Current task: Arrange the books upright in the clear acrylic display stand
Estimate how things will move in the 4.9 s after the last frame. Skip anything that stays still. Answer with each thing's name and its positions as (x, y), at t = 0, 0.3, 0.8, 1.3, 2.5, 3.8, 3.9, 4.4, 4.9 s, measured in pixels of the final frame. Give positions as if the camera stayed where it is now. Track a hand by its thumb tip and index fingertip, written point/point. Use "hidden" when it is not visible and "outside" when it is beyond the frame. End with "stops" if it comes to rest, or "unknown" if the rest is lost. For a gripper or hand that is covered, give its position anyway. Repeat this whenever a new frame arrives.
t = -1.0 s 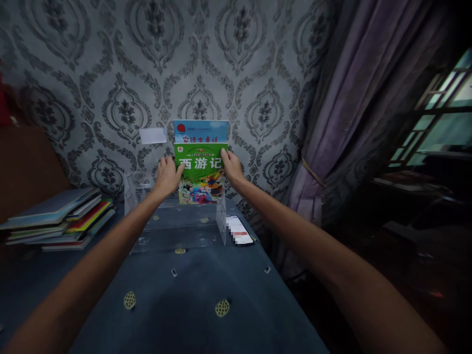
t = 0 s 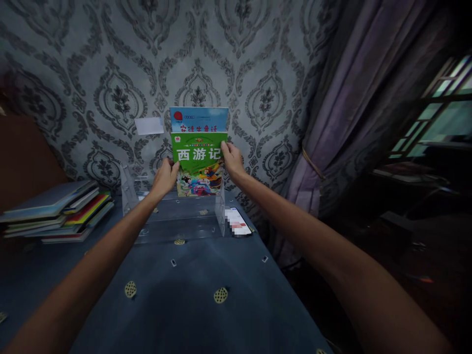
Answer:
green Journey to the West book: (199, 164) (200, 165) (199, 165) (200, 166) (211, 166) stops
gray notebook: (48, 199) (48, 199) (48, 199) (48, 199) (48, 199) (55, 197) (47, 205) (89, 309) (144, 307)
left hand: (176, 162)/(175, 164) (177, 163)/(172, 157) (177, 164)/(172, 159) (177, 165)/(171, 158) (117, 203)/(122, 199) (53, 213)/(54, 212) (47, 221)/(51, 221) (111, 301)/(118, 300) (129, 295)/(121, 283)
right hand: (221, 139)/(215, 146) (221, 141)/(215, 148) (220, 143)/(215, 148) (221, 148)/(217, 147) (190, 268)/(185, 261) (186, 277)/(181, 273) (185, 276)/(181, 273) (180, 279)/(177, 278) (175, 285)/(169, 279)

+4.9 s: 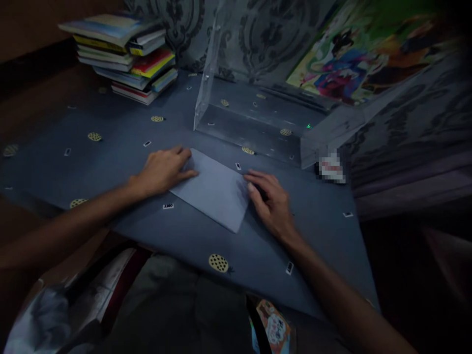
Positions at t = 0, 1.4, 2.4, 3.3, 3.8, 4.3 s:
gray notebook: (212, 188) (236, 196) (230, 197) (247, 197) (260, 188) (297, 180)
left hand: (194, 172)/(186, 159) (205, 173)/(216, 165) (205, 172)/(212, 162) (232, 227)/(242, 211) (242, 199)/(241, 206) (260, 146)/(233, 155)
right hand: (249, 186)/(240, 178) (254, 198)/(253, 177) (230, 176)/(225, 166) (270, 184)/(272, 166) (281, 198)/(264, 188) (329, 207)/(298, 192)

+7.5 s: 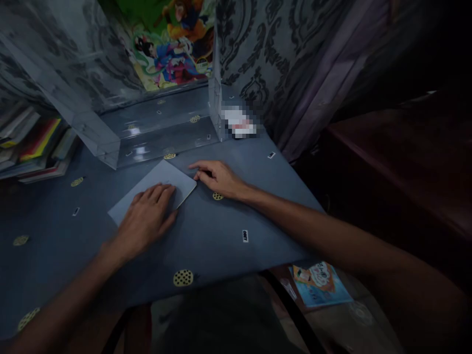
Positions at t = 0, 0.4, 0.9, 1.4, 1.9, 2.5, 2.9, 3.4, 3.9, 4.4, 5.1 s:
gray notebook: (153, 194) (151, 194) (152, 195) (152, 196) (153, 198) (151, 201) (151, 201) (155, 202) (154, 209) (144, 173) (150, 123)
left hand: (176, 208)/(178, 190) (183, 195)/(175, 193) (182, 196)/(177, 190) (172, 190)/(175, 191) (177, 199)/(175, 196) (153, 248)/(153, 220) (154, 239)/(162, 227) (143, 207)/(147, 196) unknown
right hand: (198, 173)/(185, 169) (198, 172)/(185, 167) (198, 171)/(186, 167) (199, 168)/(187, 163) (186, 197)/(181, 192) (178, 176)/(173, 180) (178, 209)/(165, 215) (170, 213)/(162, 205) (175, 207)/(169, 185) (159, 159)/(167, 160) (183, 113)/(199, 127)

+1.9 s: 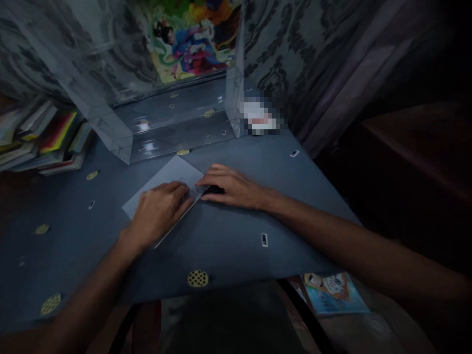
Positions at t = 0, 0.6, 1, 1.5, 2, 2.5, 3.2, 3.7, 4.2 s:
gray notebook: (167, 195) (165, 198) (165, 198) (168, 198) (167, 205) (161, 169) (170, 115) (154, 110) (170, 144)
left hand: (192, 196)/(189, 193) (167, 246)/(166, 217) (168, 237)/(175, 225) (156, 203)/(160, 192) unknown
right hand: (201, 195)/(196, 189) (192, 172)/(186, 176) (192, 207)/(178, 212) (184, 210)/(176, 202) (188, 204)/(182, 182) (179, 154)/(185, 156) (207, 103)/(223, 120) (185, 101)/(203, 116) (202, 130)/(217, 134)

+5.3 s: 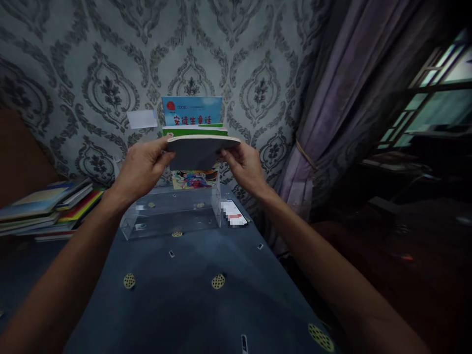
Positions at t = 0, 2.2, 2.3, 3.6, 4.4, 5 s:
gray notebook: (201, 154) (195, 163) (195, 162) (195, 163) (195, 164) (192, 163)
left hand: (172, 154)/(179, 146) (177, 159)/(176, 160) (177, 158)/(175, 161) (173, 162)/(171, 162) (174, 166)/(171, 164) (173, 166)/(171, 164)
right hand: (219, 149)/(214, 141) (214, 157)/(213, 158) (214, 158)/(214, 158) (215, 164)/(216, 162) (213, 166)/(212, 168) (212, 168)/(211, 171)

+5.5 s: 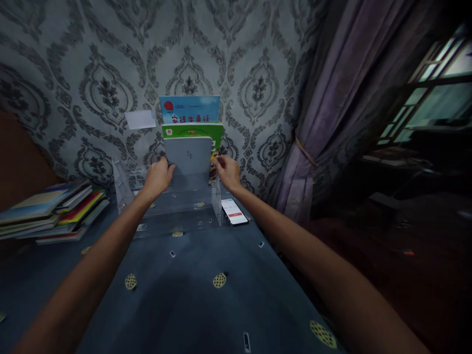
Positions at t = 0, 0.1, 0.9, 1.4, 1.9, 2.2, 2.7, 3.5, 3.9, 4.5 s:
small blue book with cream panel: (31, 204) (31, 204) (31, 204) (31, 204) (31, 204) (31, 204) (32, 204) (23, 211) (32, 222) (31, 250)
left hand: (172, 166)/(169, 164) (172, 166)/(169, 164) (172, 166)/(169, 166) (173, 175)/(171, 170) (174, 178)/(173, 166) (173, 182)/(171, 168) (44, 212)/(49, 195) (44, 216)/(53, 212) (58, 228)/(63, 221) (30, 298)/(60, 260)
right hand: (214, 161)/(213, 160) (213, 160)/(213, 159) (214, 165)/(214, 162) (213, 172)/(215, 171) (209, 176)/(207, 171) (208, 181)/(208, 172) (196, 234)/(193, 232) (188, 256)/(182, 261) (169, 257)/(165, 260) (56, 226)/(58, 229)

